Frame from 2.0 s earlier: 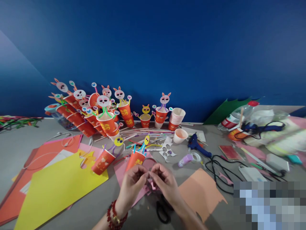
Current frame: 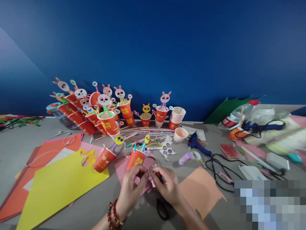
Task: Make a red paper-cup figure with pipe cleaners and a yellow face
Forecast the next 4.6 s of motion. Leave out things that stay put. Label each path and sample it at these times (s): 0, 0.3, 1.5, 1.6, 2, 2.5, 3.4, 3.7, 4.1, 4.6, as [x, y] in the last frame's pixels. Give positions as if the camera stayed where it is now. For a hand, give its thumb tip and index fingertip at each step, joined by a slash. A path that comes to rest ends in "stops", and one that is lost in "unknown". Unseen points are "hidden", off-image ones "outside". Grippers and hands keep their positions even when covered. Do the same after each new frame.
left hand: [147, 173]/[148, 176] [148, 172]/[148, 175] [147, 170]/[146, 175] [147, 170]/[146, 174] [148, 170]/[147, 173] [145, 169]/[145, 173] [143, 169]/[144, 173] [142, 168]/[143, 172] [142, 169]/[143, 173] [144, 172]/[144, 175]
right hand: [151, 173]/[149, 176] [154, 172]/[151, 176] [162, 159]/[160, 157] [162, 160]/[159, 157] [158, 165]/[158, 159] [172, 165]/[171, 166] [183, 135]/[188, 135] [183, 135]/[187, 134] [188, 131]/[192, 134] [150, 172]/[150, 172]

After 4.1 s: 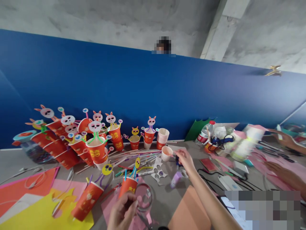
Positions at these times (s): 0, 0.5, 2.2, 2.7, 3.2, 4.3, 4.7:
red paper-cup figure with yellow face and blue arms: [129, 187] [129, 187] [129, 187] [129, 187] [128, 191] [121, 191] [119, 187]
black-handled scissors: [155, 226] [155, 226] [155, 226] [155, 226] outside outside outside
right hand: [173, 150]/[177, 153] [146, 201]/[145, 201] [177, 156]/[173, 155] [170, 201]/[164, 201] outside outside outside

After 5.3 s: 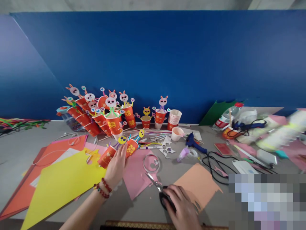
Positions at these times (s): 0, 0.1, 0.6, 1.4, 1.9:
left hand: [127, 156]/[128, 143] [127, 157]/[129, 144] [134, 172]/[138, 160] [132, 171]/[135, 159] [140, 193]/[144, 170]

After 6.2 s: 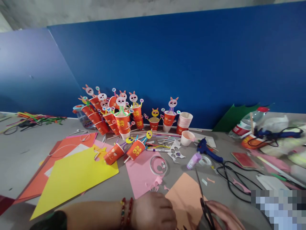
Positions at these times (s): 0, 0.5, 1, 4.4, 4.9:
peach paper sheet with cutouts: [184, 199] [156, 155] [176, 189] [179, 189] [179, 189]
white paper scrap: [175, 150] [175, 150] [175, 150] [179, 146] [170, 132]
left hand: [175, 228]/[173, 225] [133, 154]/[136, 154] [149, 211]/[162, 208] [178, 145]/[176, 140] [170, 132]/[168, 133]

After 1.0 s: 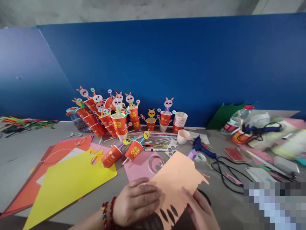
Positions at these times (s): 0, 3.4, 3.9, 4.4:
black-handled scissors: [203, 196] hidden hidden [221, 204]
white paper scrap: [172, 148] [176, 145] [166, 131] [153, 150]
left hand: [150, 210]/[163, 205] [175, 144]/[173, 140] [167, 132]/[165, 133] [152, 153]/[150, 156]

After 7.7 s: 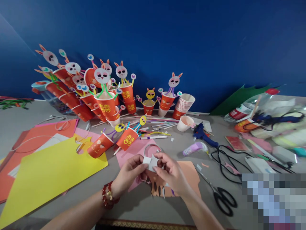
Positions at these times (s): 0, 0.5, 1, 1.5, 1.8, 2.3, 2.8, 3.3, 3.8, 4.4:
white paper scrap: [151, 163] [150, 163] [153, 162] [168, 175] [168, 174] [174, 177] [177, 179] [177, 179] [173, 180] [168, 176]
left hand: [149, 163]/[145, 166] [148, 163]/[145, 167] [150, 164]/[147, 167] [152, 178]/[158, 177] [159, 194]/[168, 190] [160, 199]/[171, 195] [163, 205]/[171, 193] [169, 210]/[174, 187] [170, 179]/[164, 182] [168, 177]/[164, 179]
right hand: [154, 166]/[152, 158] [154, 166]/[152, 157] [156, 165]/[154, 156] [174, 175]/[168, 167] [174, 176]/[169, 168] [181, 180]/[175, 172] [187, 184]/[179, 175] [184, 182]/[179, 173] [178, 183]/[175, 175] [171, 177]/[177, 184]

